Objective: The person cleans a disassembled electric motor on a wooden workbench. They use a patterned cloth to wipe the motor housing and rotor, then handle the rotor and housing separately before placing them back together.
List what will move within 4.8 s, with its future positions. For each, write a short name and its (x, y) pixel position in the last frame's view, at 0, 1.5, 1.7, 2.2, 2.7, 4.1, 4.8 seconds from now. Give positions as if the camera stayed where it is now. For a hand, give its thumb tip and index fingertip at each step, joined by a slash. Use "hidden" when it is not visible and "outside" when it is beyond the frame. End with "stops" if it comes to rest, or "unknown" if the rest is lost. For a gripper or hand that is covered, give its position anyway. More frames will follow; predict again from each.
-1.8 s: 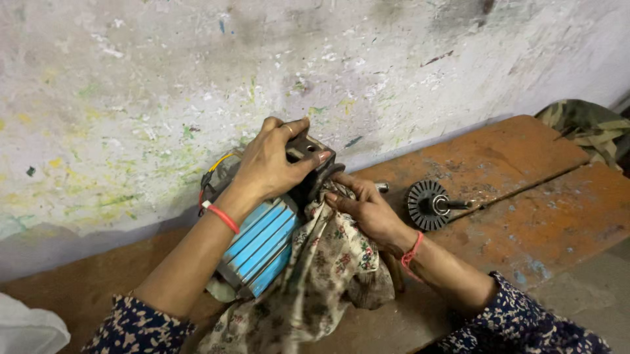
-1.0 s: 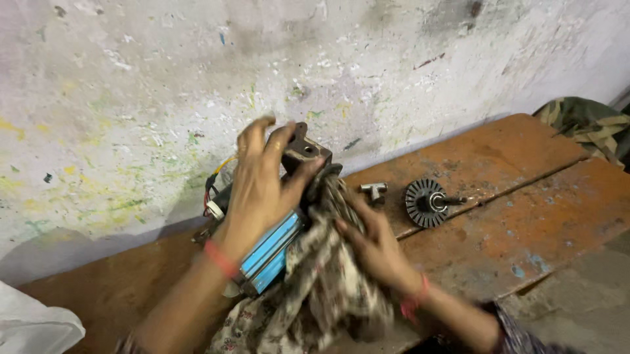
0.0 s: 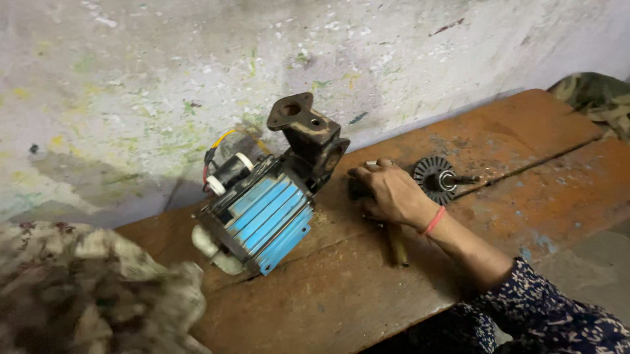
dark piece of sandpaper: (358, 187) (292, 217) (289, 220) (281, 228) (272, 236) hidden (313, 159)
blue electric pump motor: (273, 197) (265, 199) (266, 199) (271, 197) (268, 198) (272, 198) (244, 194)
left hand: (101, 333)/(79, 295) (274, 187)/(259, 170) (275, 185)/(259, 167) (274, 185)/(256, 167) (278, 187)/(259, 168) (277, 187)/(259, 166) (312, 177)/(304, 145)
right hand: (369, 204)/(359, 174) (313, 242)/(295, 221) (281, 280)/(267, 267) (295, 255)/(277, 245) (301, 259)/(283, 239) (292, 262)/(273, 245) (324, 153)/(319, 145)

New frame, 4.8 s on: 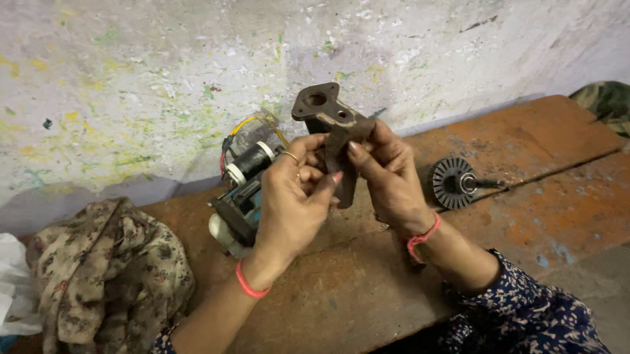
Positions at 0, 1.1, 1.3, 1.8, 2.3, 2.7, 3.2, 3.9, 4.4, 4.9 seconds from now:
dark piece of sandpaper: (345, 152) (343, 173) (335, 174) (341, 169) (337, 175) (338, 179) (353, 172) (334, 204) (323, 209) (323, 209)
blue electric pump motor: (268, 192) (268, 192) (268, 192) (268, 192) (268, 192) (268, 192) (268, 192) (268, 192) (289, 200) (289, 200)
left hand: (340, 171)/(334, 137) (327, 178)/(328, 164) (323, 179)/(326, 160) (336, 180)/(332, 160) (325, 180)/(325, 167) (327, 186)/(333, 173) (326, 194)/(352, 168) (322, 190)/(300, 179) (304, 184)/(288, 154) (304, 184)/(289, 156)
right hand: (352, 146)/(347, 138) (349, 180)/(339, 161) (349, 175)/(341, 162) (345, 174)/(339, 165) (334, 198)/(333, 162) (342, 186)/(336, 169) (357, 179)/(356, 174) (344, 215)/(341, 200) (339, 219)/(325, 206) (342, 231)/(324, 216)

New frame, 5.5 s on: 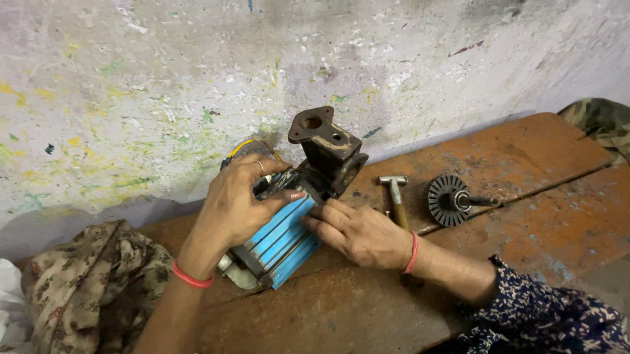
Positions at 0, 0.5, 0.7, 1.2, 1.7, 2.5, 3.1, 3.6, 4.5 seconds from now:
dark piece of sandpaper: (329, 216) (337, 214) (331, 216) (321, 222) (326, 217) hidden hidden hidden (298, 243)
right hand: (332, 241)/(309, 218) (356, 222)/(336, 213) (348, 224)/(332, 217) (330, 243)/(316, 226) (330, 240)/(320, 220) (316, 264)/(294, 241) (321, 260)/(301, 244) (311, 269)/(287, 251) (321, 259)/(299, 242)

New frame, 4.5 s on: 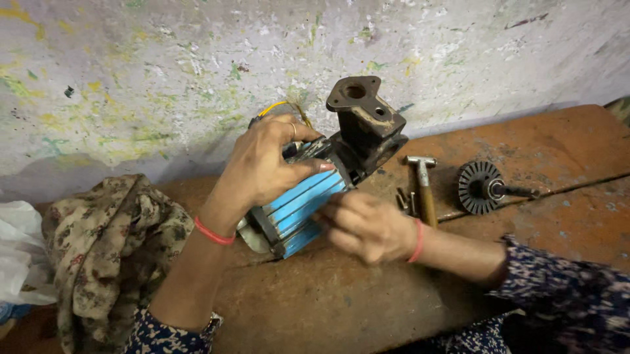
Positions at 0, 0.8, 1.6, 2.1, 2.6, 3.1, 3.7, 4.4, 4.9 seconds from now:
dark piece of sandpaper: (321, 216) (339, 202) (291, 228) (327, 164) hidden hidden (292, 198) (297, 176) (297, 174)
blue electric pump motor: (304, 184) (301, 184) (302, 181) (298, 182) (295, 173) stops
left hand: (328, 171)/(313, 139) (323, 171)/(308, 139) (320, 165)/(308, 138) (314, 128)/(297, 145) (302, 113)/(305, 124) (305, 117)/(302, 125) (296, 112)/(304, 120) stops
right hand: (343, 235)/(323, 215) (360, 232)/(336, 206) (314, 256)/(295, 233) (356, 185)/(331, 166) (294, 220)/(285, 202) (317, 217)/(319, 202) (322, 216)/(296, 193) (317, 211)/(298, 180) (319, 209)/(303, 181)

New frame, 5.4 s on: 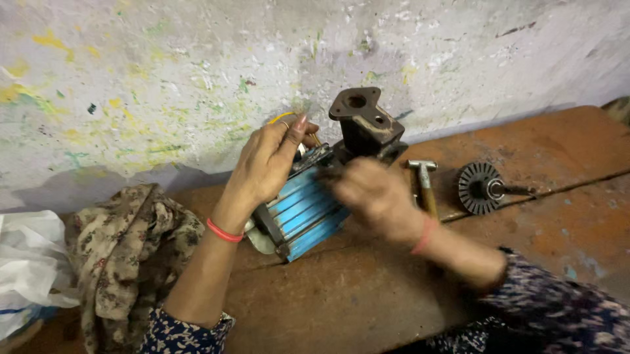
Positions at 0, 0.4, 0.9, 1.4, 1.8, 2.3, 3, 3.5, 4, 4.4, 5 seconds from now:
floral patterned cloth: (136, 260) (136, 260) (136, 260) (136, 260) (136, 260) (136, 260) (165, 273) (251, 262) (275, 268) (263, 268) (262, 285)
dark piece of sandpaper: (329, 177) (350, 212) (302, 242) (300, 241) (299, 241) (298, 240) (390, 193) (381, 190) stops
left hand: (303, 119)/(311, 132) (304, 115)/(312, 127) (305, 116)/(311, 127) (309, 121)/(309, 135) (314, 123)/(305, 144) (310, 120)/(314, 129) (156, 244)/(138, 200) (295, 287)/(307, 249) (309, 284)/(276, 214) (296, 280)/(287, 225) (318, 318)/(306, 272)
right hand: (351, 202)/(322, 188) (375, 227)/(356, 210) (330, 270)/(311, 245) (355, 233)/(338, 210) (359, 228)/(351, 205) (317, 266)/(307, 242) (395, 199)/(397, 168) (335, 255)/(331, 223) (330, 235)/(334, 219) (356, 233)/(344, 213) (377, 239)/(368, 223)

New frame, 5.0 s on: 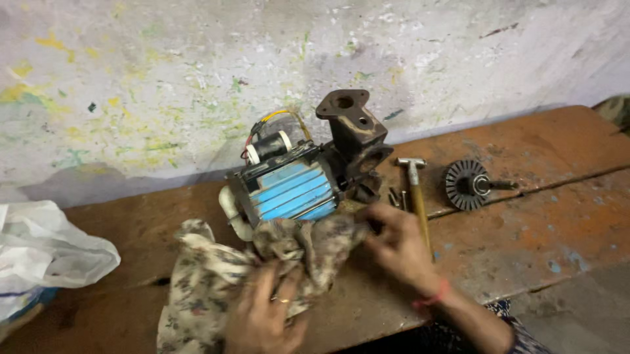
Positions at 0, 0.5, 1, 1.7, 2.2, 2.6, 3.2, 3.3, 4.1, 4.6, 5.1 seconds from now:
floral patterned cloth: (251, 275) (278, 285) (292, 296) (293, 292) (291, 293) (296, 290) (294, 295) (292, 296) (298, 279) (301, 285) (292, 292)
left hand: (306, 311)/(295, 265) (336, 261)/(326, 233) (252, 183)/(222, 154) (270, 181)/(243, 147) (270, 182)/(242, 149) (267, 179)/(243, 150) (263, 183)/(241, 159) (262, 183)/(242, 158) (262, 183)/(245, 162) stops
right hand: (365, 234)/(357, 219) (352, 212)/(348, 193) (337, 219)/(335, 196) (325, 216)/(321, 197) (313, 211)/(317, 198) (297, 236)/(288, 215) (309, 245)/(304, 228) (297, 257)/(293, 238) (328, 222)/(320, 206) (307, 248)/(303, 230) (292, 255)/(284, 240)

